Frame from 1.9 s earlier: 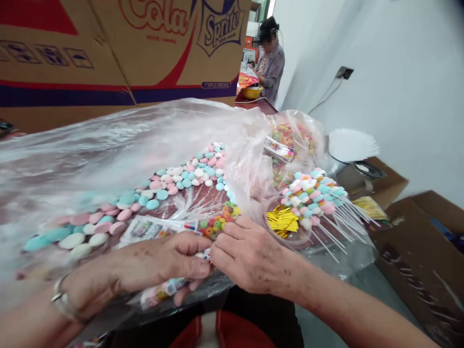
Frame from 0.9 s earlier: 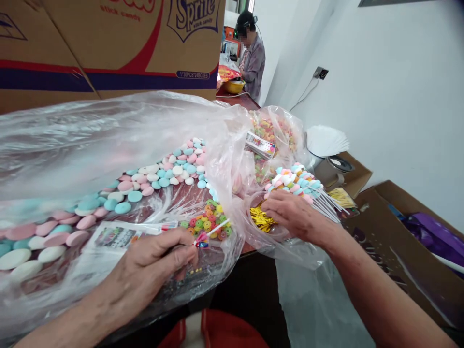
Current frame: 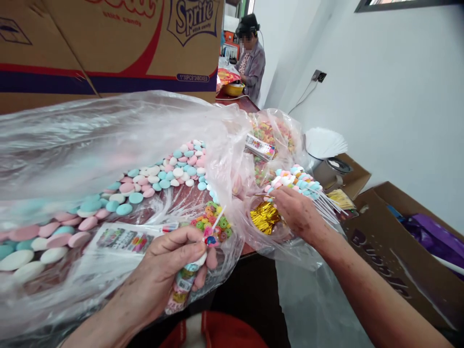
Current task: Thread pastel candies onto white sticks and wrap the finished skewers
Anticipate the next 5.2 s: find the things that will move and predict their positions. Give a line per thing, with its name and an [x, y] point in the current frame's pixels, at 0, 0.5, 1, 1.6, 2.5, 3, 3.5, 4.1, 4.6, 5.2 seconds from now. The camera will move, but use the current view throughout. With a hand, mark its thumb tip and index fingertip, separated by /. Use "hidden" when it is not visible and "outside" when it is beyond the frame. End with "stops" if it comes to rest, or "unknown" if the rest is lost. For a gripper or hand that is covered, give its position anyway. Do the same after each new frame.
wrapped candy skewer: [186, 278] [193, 282] [182, 281] [162, 315] [156, 216] hidden hidden hidden hidden hidden
gold twist tie: [270, 198] [200, 236] [202, 232] hidden hidden hidden hidden hidden hidden hidden
clear printed candy wrapper: [129, 240] [129, 240] [129, 240] [129, 240] [129, 240] [129, 240] [129, 240] [152, 251] [172, 252] [211, 246]
left hand: [214, 244]/[208, 256] [217, 242]/[212, 245] [212, 239]/[207, 244] [202, 304]/[207, 300] [59, 233]/[127, 259] unknown
right hand: [274, 201]/[267, 203] [222, 237]/[221, 253] [208, 258]/[202, 255] [208, 286]/[202, 292] [170, 219]/[163, 227] [127, 294]/[118, 310] [173, 262]/[167, 275] [181, 253]/[177, 255] [197, 245]/[193, 254] [223, 237]/[229, 256]

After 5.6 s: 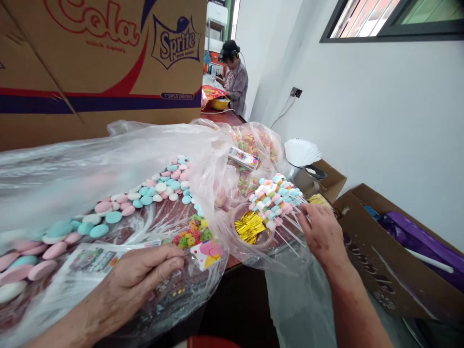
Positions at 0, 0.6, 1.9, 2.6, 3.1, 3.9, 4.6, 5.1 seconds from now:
clear printed candy wrapper: [185, 270] [168, 271] [140, 312] [136, 346] outside outside outside outside
pastel candy skewer with white tip: hidden [250, 221] [188, 278] [174, 308] [166, 324] [151, 336] [149, 332] [145, 331]
left hand: [183, 258]/[189, 264] [170, 263]/[169, 277] [167, 308]/[157, 317] outside/[189, 313] outside/[194, 302] outside/[173, 334] outside/[178, 327] outside/[179, 322]
right hand: [297, 212]/[294, 213] [288, 231]/[279, 224] [242, 247]/[233, 251] [226, 264]/[237, 279] [216, 276]/[222, 285] [198, 294]/[211, 295] [190, 293]/[205, 293] [196, 281]/[209, 283]

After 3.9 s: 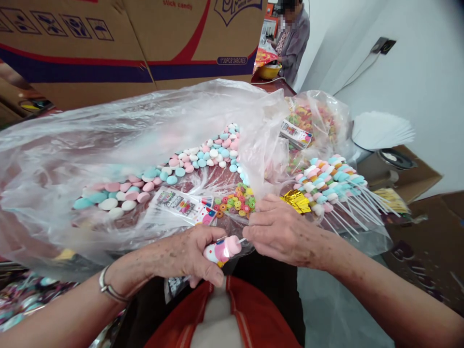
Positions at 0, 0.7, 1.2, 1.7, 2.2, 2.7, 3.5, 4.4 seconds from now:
clear printed candy wrapper: [196, 266] [195, 264] [194, 263] [192, 249] [190, 260] [191, 263] [200, 265] [200, 263]
pastel candy skewer with white tip: [212, 255] [210, 253] [208, 251] [207, 240] [207, 247] [206, 252] [200, 265] [200, 263]
left hand: [228, 289]/[224, 261] [227, 289]/[227, 258] [228, 281]/[228, 255] [219, 253]/[217, 239] [222, 280]/[224, 251] [224, 282]/[227, 254] [244, 231]/[234, 241] [226, 224]/[219, 241]
right hand: [247, 239]/[256, 245] [241, 237]/[251, 242] [246, 229]/[255, 235] [250, 229]/[259, 241] [245, 225]/[250, 231] [244, 232]/[253, 242] [244, 216]/[241, 221] [227, 226]/[227, 233]

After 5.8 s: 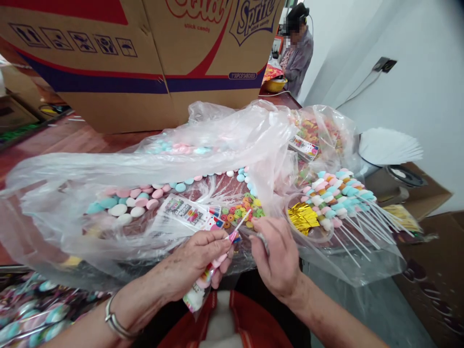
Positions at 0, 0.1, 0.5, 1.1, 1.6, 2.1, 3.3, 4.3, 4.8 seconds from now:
clear printed candy wrapper: [207, 276] [204, 281] [234, 259] [229, 256] [242, 260] [230, 260] hidden [211, 213] hidden
pastel candy skewer with white tip: [207, 276] [204, 281] [234, 259] [229, 256] [242, 260] [230, 260] hidden [211, 213] hidden
gold twist tie: hidden hidden hidden hidden [266, 227] [236, 223] hidden hidden hidden
left hand: [239, 239]/[229, 263] [239, 244]/[227, 267] [238, 260]/[236, 272] [249, 231]/[241, 247] [261, 233]/[253, 243] [247, 225]/[242, 231] [233, 230]/[238, 237] [194, 211]/[208, 242] unknown
right hand: [251, 241]/[238, 233] [245, 259]/[228, 245] [243, 259]/[249, 270] [309, 213]/[303, 219] [273, 222]/[268, 230] [252, 232]/[249, 247] [250, 227]/[240, 227] [224, 217]/[218, 224] [196, 253]/[196, 265]

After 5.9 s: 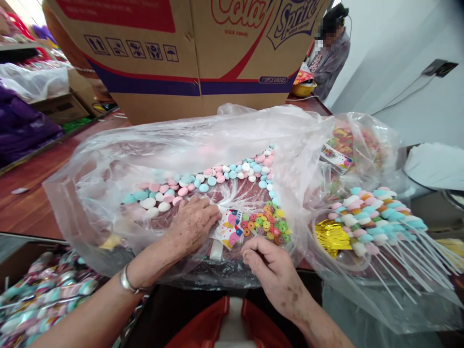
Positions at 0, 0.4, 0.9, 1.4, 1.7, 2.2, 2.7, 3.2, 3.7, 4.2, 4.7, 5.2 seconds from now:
clear printed candy wrapper: [225, 226] [244, 230] [268, 246] [281, 267] [287, 259] [290, 255] [286, 250] [271, 243] [265, 243] [264, 263] [260, 262] [252, 274]
pastel candy skewer with pink tip: hidden hidden hidden hidden hidden hidden [349, 207] [342, 215] [304, 237] [298, 260] [285, 252] [275, 255]
left hand: [217, 214]/[212, 221] [237, 230]/[234, 238] [256, 243]/[250, 250] [259, 246]/[251, 258] [258, 246]/[258, 259] [263, 240]/[257, 257] [261, 238]/[255, 259] [252, 235]/[250, 252] [249, 233]/[245, 253] [250, 246]/[240, 260] [253, 272]/[244, 269] [257, 285]/[245, 274]
right hand: [248, 251]/[246, 265] [253, 234]/[249, 228] [270, 238]/[265, 245] [291, 233]/[299, 262] [365, 239]/[351, 239] [400, 252]/[385, 255] [380, 239]/[368, 225] [392, 247]/[380, 234] [376, 265]/[357, 252] [364, 267]/[343, 261] [344, 256]/[330, 252] [331, 249]/[317, 249]

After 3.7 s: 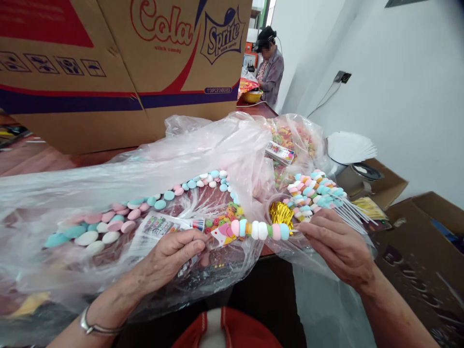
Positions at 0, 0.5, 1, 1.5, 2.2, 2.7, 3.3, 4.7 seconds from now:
clear printed candy wrapper: [205, 246] [207, 266] [204, 266] [194, 279] [193, 276] [200, 293] [201, 308] [197, 297]
pastel candy skewer with pink tip: [255, 230] [251, 252] [241, 249] [232, 254] [230, 254] [220, 275] [205, 303] [201, 291]
left hand: [206, 241]/[206, 262] [210, 254]/[203, 271] [213, 278]/[208, 279] [217, 289]/[208, 283] [220, 281]/[215, 273] [231, 306]/[227, 286] [245, 295]/[235, 283] [226, 257]/[223, 263]
right hand: [307, 236]/[292, 230] [299, 241]/[283, 241] [286, 236]/[275, 236] [274, 233]/[265, 237] [277, 237]/[275, 250] [262, 245]/[256, 251] [242, 263]/[248, 270] [222, 262]/[218, 242]

